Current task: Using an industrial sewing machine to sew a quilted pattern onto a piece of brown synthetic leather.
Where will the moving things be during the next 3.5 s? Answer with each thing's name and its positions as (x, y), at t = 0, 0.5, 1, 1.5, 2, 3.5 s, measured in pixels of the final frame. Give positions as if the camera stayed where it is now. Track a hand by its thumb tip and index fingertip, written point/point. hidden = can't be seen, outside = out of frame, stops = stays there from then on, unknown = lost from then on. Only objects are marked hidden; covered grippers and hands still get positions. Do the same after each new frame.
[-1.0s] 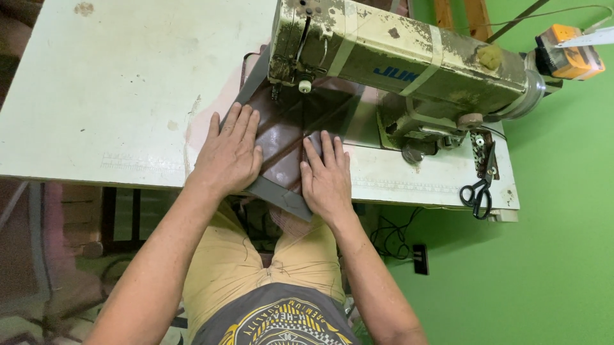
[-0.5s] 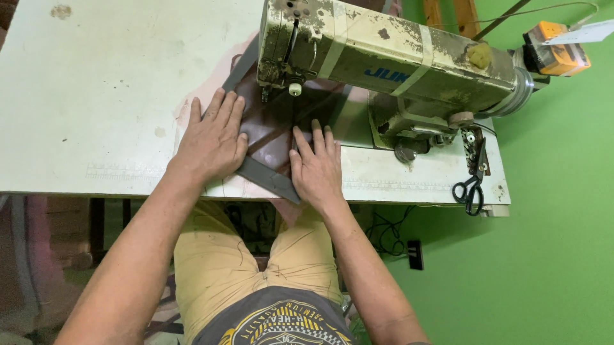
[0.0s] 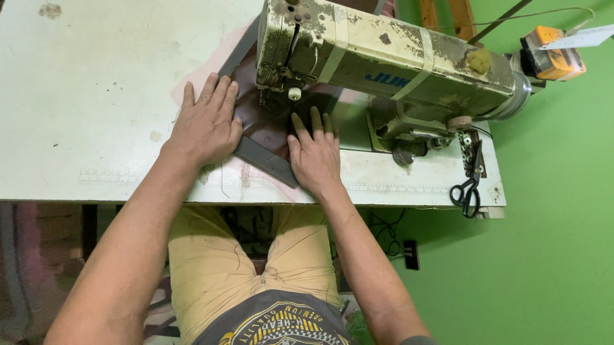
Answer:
brown quilted synthetic leather panel: (271, 105) (256, 89) (252, 60) (252, 27) (243, 24) (207, 18)
left hand: (240, 123)/(235, 88) (242, 94)/(236, 60) (241, 76)/(230, 42) (217, 66)/(196, 44) (211, 75)/(196, 72) (237, 69)/(238, 46)
right hand: (291, 138)/(293, 117) (291, 119)/(294, 101) (290, 103)/(300, 96) (296, 99)/(302, 112) (289, 91)/(307, 108) (303, 104)/(304, 108)

